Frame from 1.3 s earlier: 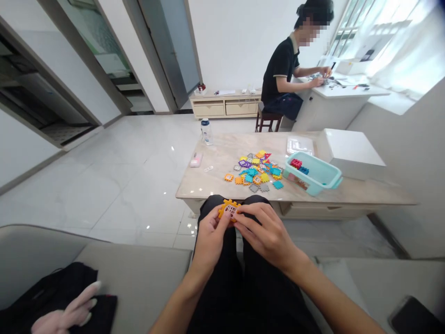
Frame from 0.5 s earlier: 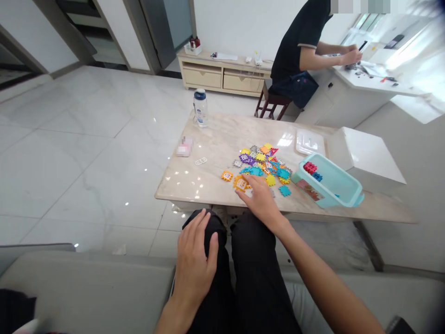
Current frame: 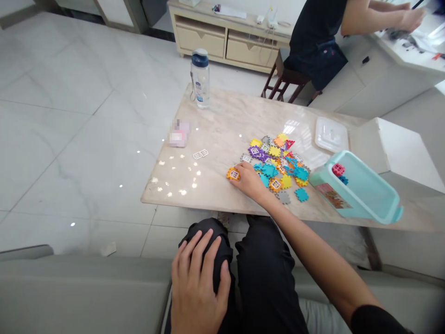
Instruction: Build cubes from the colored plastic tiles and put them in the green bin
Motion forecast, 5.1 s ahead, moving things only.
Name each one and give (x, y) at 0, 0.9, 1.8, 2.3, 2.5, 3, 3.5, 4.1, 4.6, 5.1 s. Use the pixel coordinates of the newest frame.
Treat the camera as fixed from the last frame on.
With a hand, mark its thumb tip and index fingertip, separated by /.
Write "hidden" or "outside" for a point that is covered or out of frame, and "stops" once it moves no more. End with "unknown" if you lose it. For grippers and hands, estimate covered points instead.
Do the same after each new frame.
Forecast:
stack of orange tiles: (233, 174) hidden hidden hidden hidden outside outside hidden hidden hidden

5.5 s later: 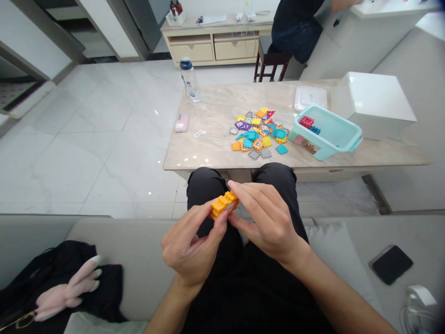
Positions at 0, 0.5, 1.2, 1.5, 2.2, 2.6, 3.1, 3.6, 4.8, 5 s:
stack of orange tiles: (224, 204) (227, 210) (217, 179) (216, 150) (221, 155) stops
left hand: (221, 209)/(219, 207) (227, 212)/(227, 207) (216, 179)/(215, 175) (214, 147)/(210, 149) (218, 150)/(216, 152) (220, 154)/(219, 147) (222, 155)/(227, 151) stops
right hand: (231, 212)/(228, 183) (231, 215)/(221, 196) (221, 180)/(218, 164) (219, 152)/(218, 136) (224, 157)/(223, 152) (224, 158)/(224, 152) (240, 150)/(239, 143) (247, 146)/(244, 144) (250, 143)/(246, 145) (251, 142)/(247, 144)

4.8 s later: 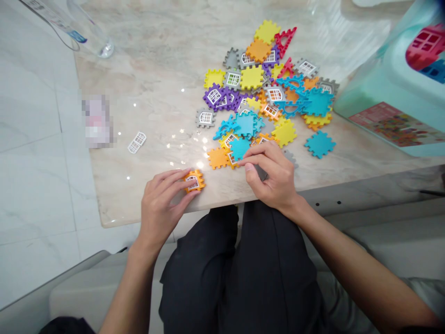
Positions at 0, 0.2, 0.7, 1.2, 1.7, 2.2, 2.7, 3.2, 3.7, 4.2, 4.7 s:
orange tile with white window: (263, 141) (263, 141) (263, 141) (263, 141) (263, 141) (263, 141) (267, 148) hidden hidden (208, 211) (186, 188)
left hand: (197, 190)/(197, 183) (197, 191)/(197, 184) (175, 199)/(173, 191) outside/(204, 287) outside outside unknown
right hand: (249, 165)/(240, 170) (251, 164)/(242, 169) (253, 167)/(242, 171) outside/(255, 325) outside (273, 155)/(278, 137) (258, 152)/(262, 144) unknown

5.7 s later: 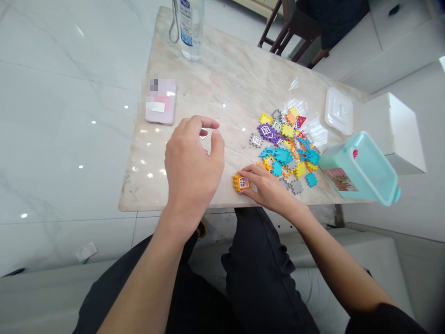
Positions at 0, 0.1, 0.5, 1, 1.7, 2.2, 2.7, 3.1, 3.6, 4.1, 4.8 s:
plain orange square tile: (260, 168) (260, 168) (260, 168) (260, 168) (260, 168) (255, 169) (278, 144) (273, 157) (262, 170) (243, 180) (241, 180)
left hand: (211, 135)/(220, 129) (211, 135)/(220, 129) (212, 136)/(220, 130) (241, 141)/(240, 139) (255, 141)/(251, 142) (254, 139)/(251, 140) (255, 144)/(249, 141) (273, 154)/(262, 152) (264, 159)/(256, 159) (241, 137)/(239, 138) (237, 134)/(235, 135)
right hand: (241, 190)/(234, 176) (241, 190)/(233, 176) (239, 192)/(233, 174) (276, 206)/(274, 188) (267, 177)/(265, 166) (255, 173)/(256, 165) (275, 145)/(274, 145) (267, 167)/(269, 154) (257, 180)/(261, 161) (245, 190)/(239, 180) (240, 188)/(235, 179)

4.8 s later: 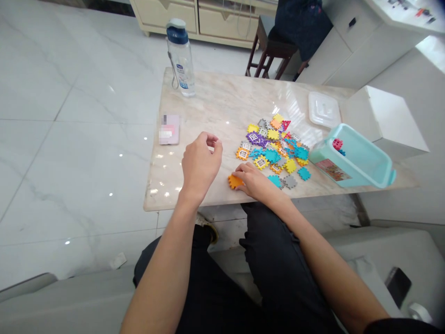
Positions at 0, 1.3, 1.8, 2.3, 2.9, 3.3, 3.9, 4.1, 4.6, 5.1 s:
stack of orange tiles: (235, 183) (235, 183) (235, 183) (235, 183) (235, 183) (235, 183) (237, 184) (236, 183) (264, 156) (262, 159)
orange tile with white window: (243, 154) (243, 154) (241, 154) (242, 152) (235, 161) (239, 180) (239, 183) hidden hidden hidden
left hand: (219, 143)/(219, 143) (218, 145)/(218, 145) (211, 142)/(212, 143) (216, 144)/(217, 144) (237, 158)/(237, 156) (217, 143)/(213, 148) (217, 137)/(216, 154) (221, 141)/(218, 154) (255, 151)/(249, 160) (272, 155)/(268, 162)
right hand: (236, 187)/(230, 179) (234, 187)/(236, 163) (251, 158)/(234, 154) (244, 155)/(243, 157) (235, 170)/(230, 153) (238, 188)/(233, 177) (240, 188)/(232, 179) (239, 187)/(232, 178) (259, 166)/(258, 152) (258, 172)/(254, 149)

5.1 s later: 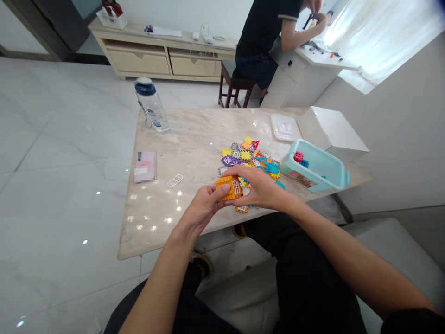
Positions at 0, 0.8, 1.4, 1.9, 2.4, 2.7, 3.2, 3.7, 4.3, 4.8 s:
stack of orange tiles: (229, 188) (231, 193) (226, 193) (223, 191) (223, 195) (224, 196) (226, 184) (222, 181) (217, 176) (216, 179)
left hand: (234, 185)/(237, 189) (239, 191)/(238, 193) (238, 195)/(237, 193) (234, 191)/(234, 192) (236, 197)/(236, 196) (237, 197)/(236, 196) (240, 188)/(234, 186) (231, 183)/(227, 182) (226, 183)/(221, 177) (221, 188)/(209, 169)
right hand: (228, 200)/(221, 180) (221, 207)/(211, 182) (218, 214)/(208, 184) (219, 206)/(209, 182) (217, 210)/(210, 186) (219, 206)/(211, 187) (224, 188)/(221, 182) (224, 188)/(215, 170) (220, 197)/(218, 164) (209, 198)/(213, 160)

